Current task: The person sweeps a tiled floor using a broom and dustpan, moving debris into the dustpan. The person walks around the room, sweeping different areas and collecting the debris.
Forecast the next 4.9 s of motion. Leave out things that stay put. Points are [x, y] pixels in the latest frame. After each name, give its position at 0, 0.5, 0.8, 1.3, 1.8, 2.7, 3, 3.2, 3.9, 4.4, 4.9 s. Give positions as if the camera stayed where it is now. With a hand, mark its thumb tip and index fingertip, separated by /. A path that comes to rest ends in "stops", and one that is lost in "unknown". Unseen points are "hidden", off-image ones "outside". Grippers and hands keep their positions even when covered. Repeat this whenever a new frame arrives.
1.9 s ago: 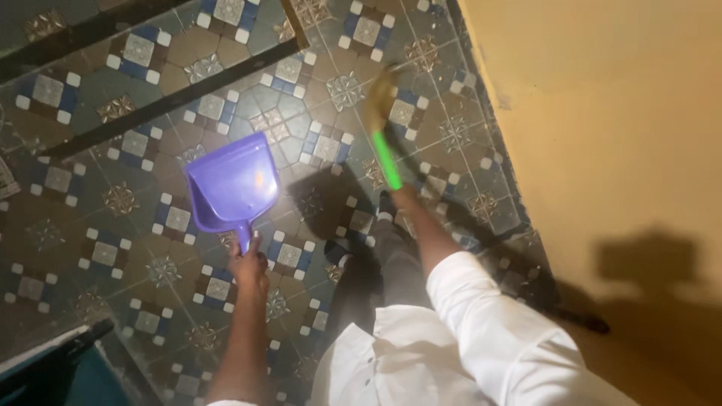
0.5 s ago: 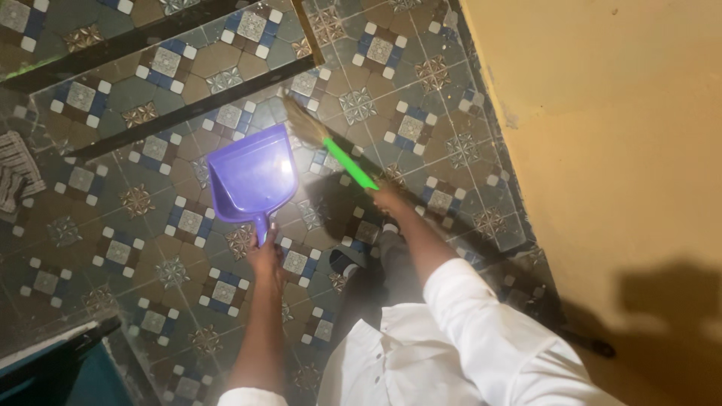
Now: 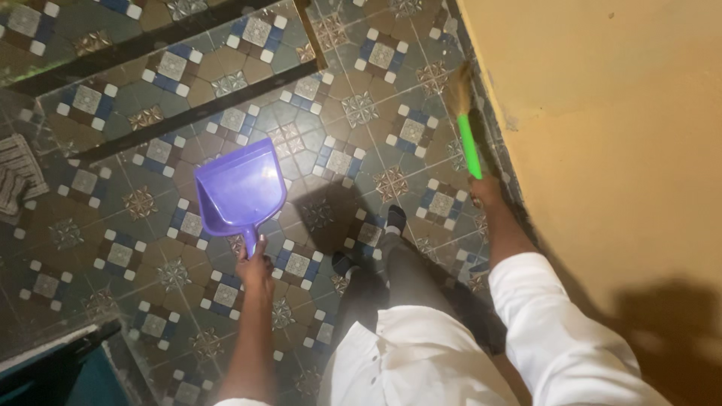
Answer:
purple plastic dustpan: [241, 192] [268, 182] [264, 174] [259, 197] [255, 178] [273, 150] [260, 70] [239, 88] [214, 92] [223, 79] [238, 104]
straw broom with green handle: [465, 126] [365, 146] [388, 132] [447, 136] [353, 132] [361, 114] [348, 108] [399, 80] [395, 74] [451, 9] [391, 55]
left hand: [266, 240]/[256, 236] [284, 227]/[275, 225] [285, 225]/[273, 220] [281, 241]/[271, 237] [277, 225]/[268, 223] [292, 197]/[282, 192] [289, 141]/[274, 136] [268, 147]/[258, 145] [244, 142]/[239, 144] [250, 130]/[243, 131] [262, 148]/[254, 147]
right hand: [468, 178]/[468, 182] [382, 190]/[386, 192] [415, 194]/[420, 186] [443, 166]/[443, 171] [381, 185]/[383, 180] [374, 152]/[377, 159] [376, 151]/[375, 150] [428, 136]/[427, 131] [413, 114]/[421, 114] [474, 61]/[476, 64] [409, 101]/[416, 100]

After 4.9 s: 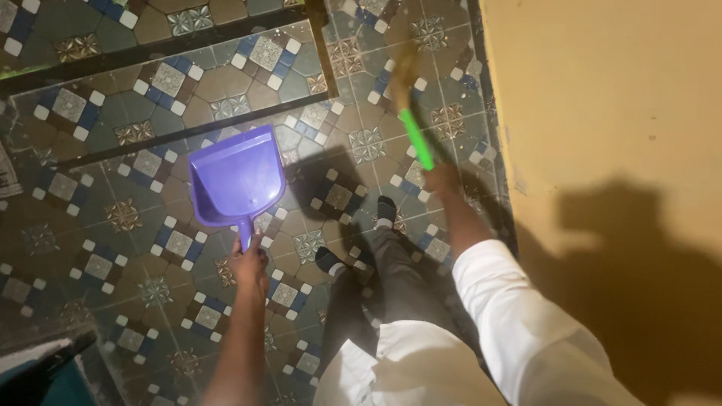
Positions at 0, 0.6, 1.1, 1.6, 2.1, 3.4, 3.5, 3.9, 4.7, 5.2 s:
purple plastic dustpan: [237, 180] [238, 168] [267, 167] [265, 125] [282, 105] [271, 133] [269, 138] [243, 172] [171, 235] [142, 240]
straw broom with green handle: [407, 120] [472, 117] [405, 109] [474, 64] [403, 81] [356, 56] [358, 64] [369, 149] [365, 175] [270, 206]
left hand: [260, 232]/[251, 226] [259, 224]/[248, 216] [282, 215]/[270, 208] [285, 178]/[276, 174] [298, 159]/[288, 152] [290, 182]/[279, 175] [288, 189]/[275, 181] [266, 222]/[256, 216] [208, 282]/[199, 275] [185, 289]/[176, 282]
right hand: [420, 172]/[427, 170] [475, 178]/[481, 175] [441, 172]/[446, 159] [473, 114]/[478, 113] [437, 143]/[444, 129] [406, 88]/[400, 79] [409, 103]/[404, 93] [418, 196]/[419, 190] [393, 216]/[398, 207] [349, 244]/[356, 228]

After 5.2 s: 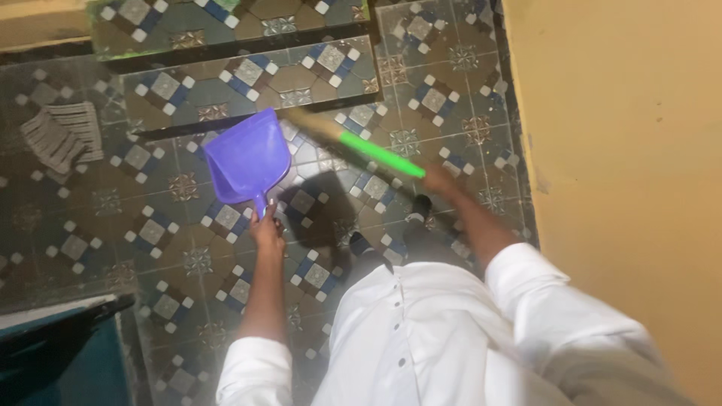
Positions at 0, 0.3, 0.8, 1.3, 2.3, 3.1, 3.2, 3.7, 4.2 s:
purple plastic dustpan: [248, 159] [242, 158] [236, 152] [224, 121] [166, 79] [175, 97] [175, 96] [166, 149] [145, 148]
straw broom with green handle: [353, 141] [407, 84] [349, 108] [380, 52] [347, 55] [271, 75] [286, 50] [306, 97] [237, 87]
left hand: [273, 205]/[264, 201] [269, 199]/[260, 196] [262, 201]/[254, 198] [243, 164]/[237, 161] [189, 128]/[182, 126] [196, 143]/[189, 141] [196, 143]/[189, 141] [188, 185]/[182, 184] [173, 187]/[168, 186]
right hand: [415, 175]/[418, 167] [447, 138]/[447, 134] [390, 150]/[392, 144] [399, 117]/[408, 111] [375, 117]/[387, 99] [329, 125]/[337, 108] [347, 121]/[354, 109] [319, 138]/[332, 134] [288, 133]/[294, 119]

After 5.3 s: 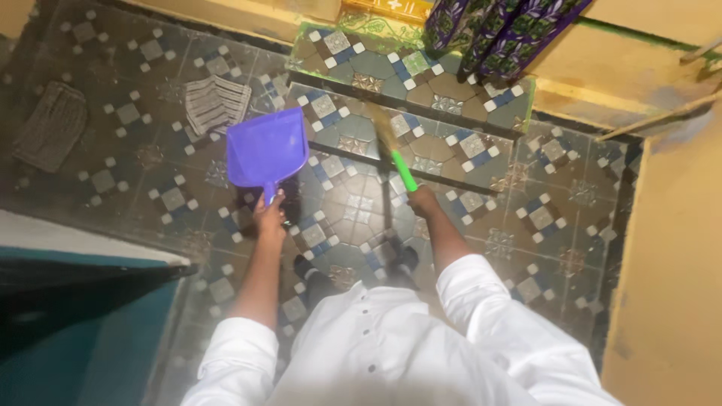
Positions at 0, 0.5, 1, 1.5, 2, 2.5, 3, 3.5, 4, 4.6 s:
purple plastic dustpan: [267, 151] [159, 152] [165, 146] [167, 139] [198, 95] [188, 86] [198, 76] [239, 39] [210, 9] [191, 40]
straw broom with green handle: [396, 157] [298, 147] [322, 133] [268, 138] [351, 63] [293, 77] [327, 67] [327, 69] [323, 53] [294, 71]
left hand: [284, 192]/[274, 186] [181, 196]/[174, 191] [183, 190]/[176, 187] [181, 178]/[176, 177] [204, 137]/[201, 134] [191, 125]/[188, 121] [199, 119]/[195, 113] [236, 83]/[233, 75] [215, 59]/[211, 52] [201, 85]/[197, 79]
right hand: [407, 189]/[411, 188] [312, 188]/[320, 182] [328, 176]/[337, 171] [302, 177]/[308, 164] [359, 129]/[373, 123] [303, 132]/[315, 123] [335, 137]/[351, 126] [325, 117]/[334, 115] [344, 124]/[361, 115] [302, 129]/[313, 122]

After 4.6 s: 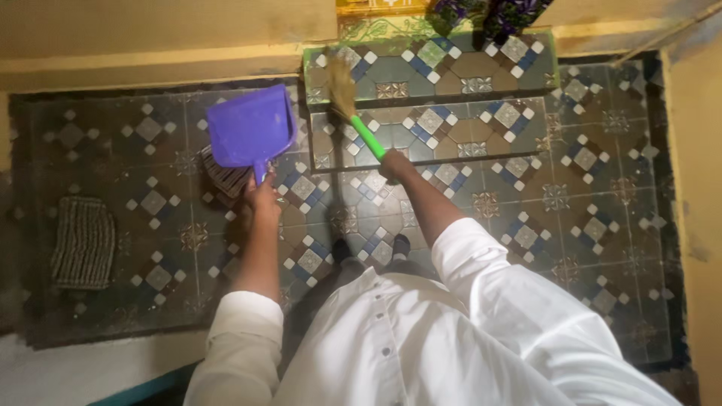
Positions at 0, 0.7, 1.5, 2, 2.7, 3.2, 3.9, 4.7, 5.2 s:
purple plastic dustpan: [250, 130] [271, 117] [273, 113] [267, 125] [264, 139] [266, 133] [304, 122] [372, 109] [349, 95]
straw broom with green handle: [355, 121] [402, 121] [422, 99] [345, 129] [389, 119] [354, 110] [484, 111] [440, 107] [540, 114]
left hand: [276, 171]/[267, 165] [289, 163]/[278, 157] [291, 160]/[282, 153] [285, 169]/[274, 163] [281, 181]/[272, 176] [282, 176]/[273, 170] [314, 166]/[304, 161] [377, 154]/[365, 148] [357, 138]/[345, 133]
right hand: [384, 174]/[390, 164] [415, 172]/[421, 176] [433, 160]/[438, 165] [386, 176]/[391, 171] [408, 176]/[418, 173] [398, 177]/[403, 163] [468, 177]/[476, 175] [477, 173]/[479, 157] [544, 173]/[552, 166]

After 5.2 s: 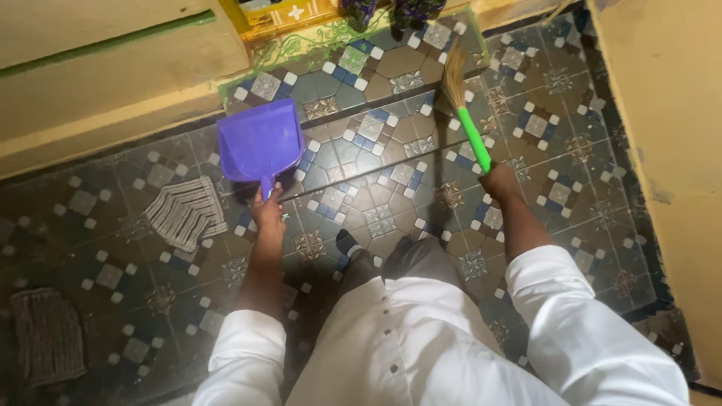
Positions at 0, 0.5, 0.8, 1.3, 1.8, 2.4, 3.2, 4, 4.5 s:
purple plastic dustpan: [261, 143] [255, 142] [252, 146] [236, 175] [245, 166] [290, 135] [306, 135] [262, 154] [240, 207]
straw broom with green handle: [465, 116] [334, 127] [346, 97] [304, 109] [295, 133] [450, 108] [478, 84] [424, 62] [313, 112]
left hand: [280, 186]/[269, 182] [277, 183]/[265, 180] [278, 185]/[266, 183] [266, 213]/[253, 212] [272, 204]/[261, 202] [305, 179]/[294, 176] [323, 181]/[310, 176] [290, 196]/[276, 195] [272, 244]/[260, 241]
right hand: [481, 177]/[489, 166] [388, 178]/[387, 163] [397, 160]/[398, 136] [351, 146]/[347, 134] [367, 171]/[359, 152] [454, 154]/[456, 157] [479, 134]/[485, 127] [444, 124]/[448, 108] [362, 152]/[355, 141]

